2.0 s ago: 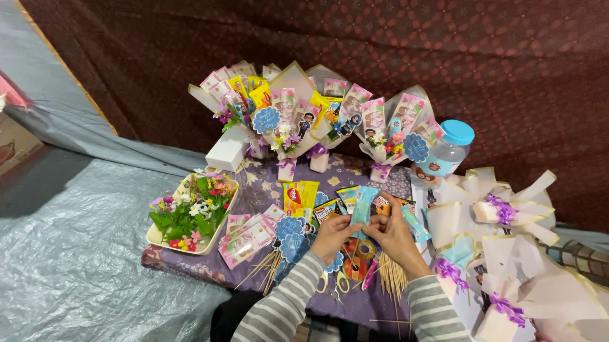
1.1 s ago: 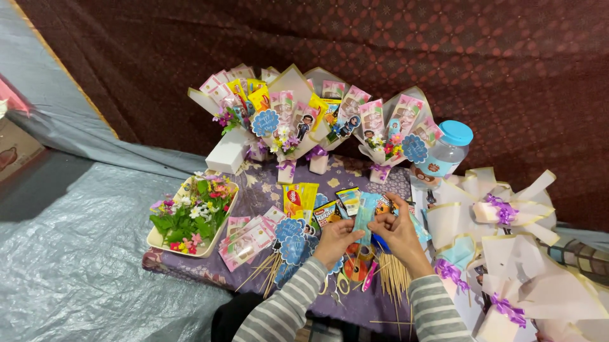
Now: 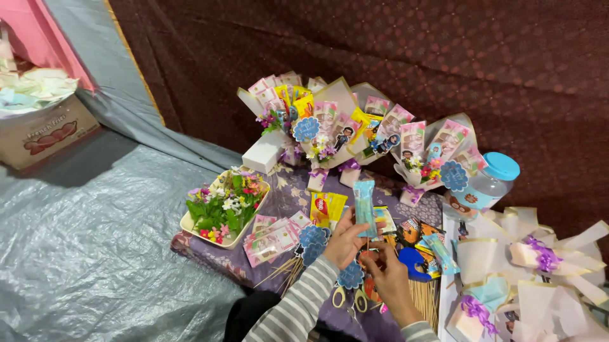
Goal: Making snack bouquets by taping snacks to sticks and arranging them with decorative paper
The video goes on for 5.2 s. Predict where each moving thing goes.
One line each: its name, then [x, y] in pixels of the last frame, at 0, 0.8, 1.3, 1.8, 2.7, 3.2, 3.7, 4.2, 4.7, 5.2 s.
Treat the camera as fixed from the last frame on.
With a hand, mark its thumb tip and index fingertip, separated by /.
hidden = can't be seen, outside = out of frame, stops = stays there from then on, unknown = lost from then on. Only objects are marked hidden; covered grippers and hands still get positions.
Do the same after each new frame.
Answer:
light blue snack packet: [364, 208] [359, 217] [357, 223] [371, 239] [378, 234] [377, 233] [378, 232] [376, 230] stops
blue tape dispenser: [414, 263] [414, 263] [414, 263] [413, 261] [397, 232] [394, 235] [396, 235] [395, 233] [396, 233] [389, 229]
wooden skewer: [367, 251] [366, 258] [371, 267] [379, 283] [385, 281] [377, 277] [378, 278] [376, 276] [378, 275] [382, 275]
left hand: [366, 227]/[366, 205] [365, 223]/[367, 218] [364, 221]/[354, 215] [377, 235]/[374, 232] [380, 233]/[383, 230] [378, 234]/[381, 228] [379, 235]/[384, 228] [377, 233]/[383, 225] [377, 231]/[383, 224] [373, 228]/[377, 221]
right hand: [364, 259]/[370, 247] [367, 265]/[361, 255] [426, 253]/[423, 252] [419, 283]/[420, 271] [403, 249]/[407, 244] [410, 243]/[394, 243] [412, 244]/[404, 247] [412, 251]/[411, 258] [412, 259]/[416, 245] [412, 243]/[418, 233]

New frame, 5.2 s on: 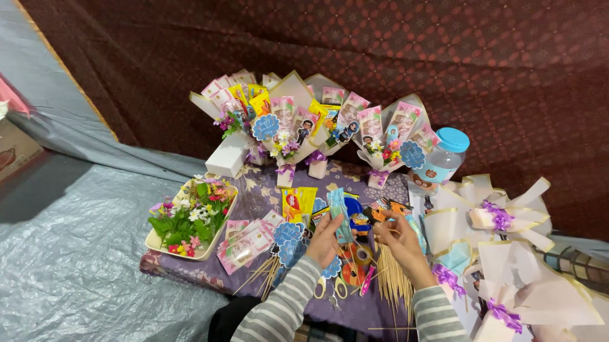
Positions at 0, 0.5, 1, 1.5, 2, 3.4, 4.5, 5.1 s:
blue tape dispenser: [354, 215] [376, 233] stops
left hand: [339, 216]/[343, 209] [339, 217]/[331, 217] [349, 224]/[324, 212] [343, 230]/[326, 205] [345, 231]/[330, 205] [350, 228]/[338, 217] [345, 245]/[348, 227] [343, 230]/[344, 211]
right hand: [377, 225]/[382, 214] [395, 237]/[408, 226] [358, 241]/[371, 213] [359, 234]/[373, 210] [355, 238]/[366, 206] [354, 234]/[353, 235] [354, 239]/[352, 239] [346, 246]/[354, 245]

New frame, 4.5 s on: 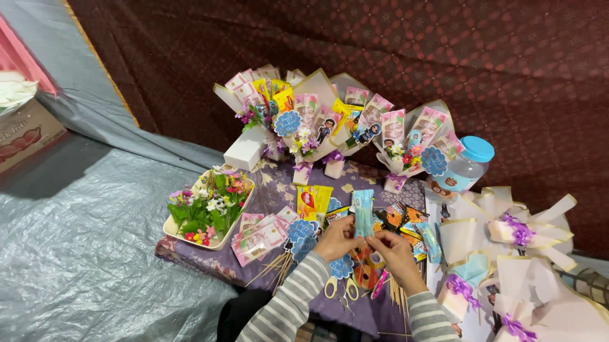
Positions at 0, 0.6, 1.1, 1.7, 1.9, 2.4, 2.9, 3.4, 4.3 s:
light blue snack packet: [364, 213] [358, 217] [357, 215] [355, 215] [353, 216] [363, 227] [366, 231] [360, 237] [363, 229]
blue tape dispenser: [400, 239] [400, 239] [400, 239] [400, 239] [400, 239] [400, 239] [400, 239] [402, 242] [384, 222]
wooden skewer: [364, 258] [361, 259] [358, 254] [363, 254] [367, 257] [372, 268] [369, 276] [363, 299] [360, 274]
left hand: [361, 246]/[365, 228] [360, 231]/[362, 212] [357, 218]/[362, 210] [358, 220]/[358, 207] [359, 222]/[355, 210] [371, 233]/[368, 220] [370, 230]/[370, 228] [362, 228]/[364, 226] [367, 228]/[369, 220]
right hand: [370, 241]/[368, 241] [362, 247]/[370, 247] [363, 245]/[363, 247] [363, 248]/[357, 256] [362, 249]/[356, 253] [373, 239]/[372, 240] [373, 240]/[372, 243] [413, 258]/[411, 251] [377, 241]/[385, 231]

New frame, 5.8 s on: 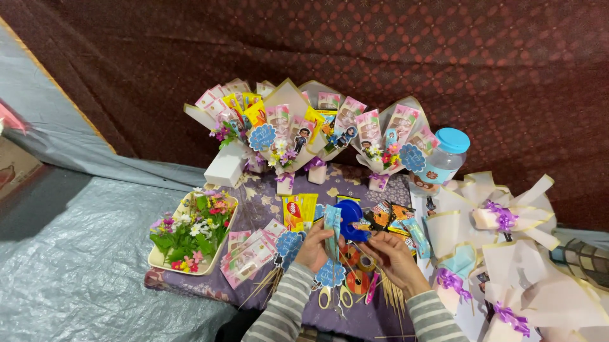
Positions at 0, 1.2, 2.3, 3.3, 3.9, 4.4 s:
light blue snack packet: [332, 232] [351, 246] [352, 250] [342, 231] [330, 221] [341, 216]
blue tape dispenser: [351, 220] [387, 251] stops
wooden skewer: [335, 279] [338, 292] [334, 308] [353, 273] [355, 265] [357, 271]
left hand: [332, 234]/[335, 221] [354, 250]/[352, 228] [352, 244]/[356, 233] [344, 233]/[343, 226] [330, 223]/[328, 220] [344, 239]/[340, 226]
right hand: [374, 242]/[374, 242] [369, 243]/[366, 241] [364, 240]/[370, 223] [364, 240]/[363, 247] [348, 257]/[347, 263] [348, 256]/[345, 256]

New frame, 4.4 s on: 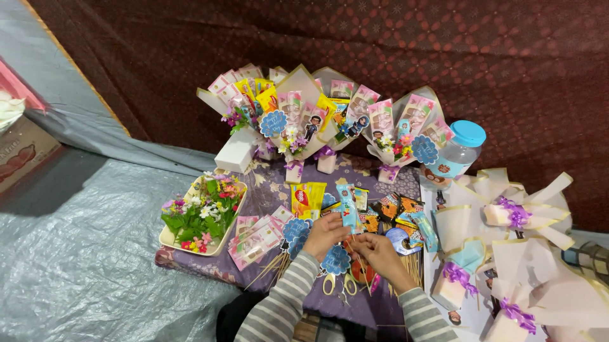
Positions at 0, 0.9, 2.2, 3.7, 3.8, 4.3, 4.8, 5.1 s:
light blue snack packet: [348, 206] [346, 203] [332, 207] [321, 209] [325, 210] [320, 212] [350, 227] [350, 228]
wooden skewer: [362, 261] [361, 253] [356, 246] [349, 257] [350, 255] hidden hidden hidden
left hand: [351, 229]/[347, 216] [348, 224]/[347, 217] [331, 209]/[332, 200] [319, 202]/[321, 194] [329, 211]/[328, 200] [324, 211]/[319, 202] [356, 228]/[352, 218] [356, 227]/[353, 219]
right hand: [354, 246]/[351, 246] [358, 243]/[355, 248] [355, 243]/[351, 239] [349, 244]/[345, 236] [346, 245]/[345, 236] [409, 248]/[410, 248] [413, 271]/[416, 271] [406, 282]/[412, 282]

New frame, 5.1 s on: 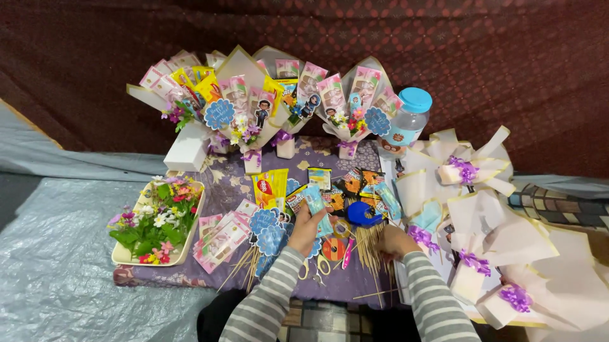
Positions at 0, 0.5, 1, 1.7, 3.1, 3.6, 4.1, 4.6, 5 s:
light blue snack packet: [317, 211] [320, 211] [321, 211] [320, 227] [313, 207] [281, 195] [269, 190] [272, 192] [292, 199]
wooden skewer: hidden [422, 229] [401, 197] [376, 211] [347, 195] [304, 226] [300, 224] [299, 220] [312, 232]
left hand: [322, 208]/[320, 201] [326, 213]/[329, 205] [326, 219]/[330, 202] [324, 231]/[333, 227] [320, 209]/[323, 203] [282, 193]/[283, 181] [271, 188]/[272, 177] [277, 190]/[274, 180] [299, 199]/[297, 187]
right hand: [377, 252]/[383, 251] [434, 232]/[439, 241] [425, 208]/[420, 205] [411, 203]/[406, 201] [363, 188]/[365, 182] [307, 233]/[306, 241] [307, 236]/[304, 222] [314, 235]/[301, 219] [312, 221]/[311, 213]

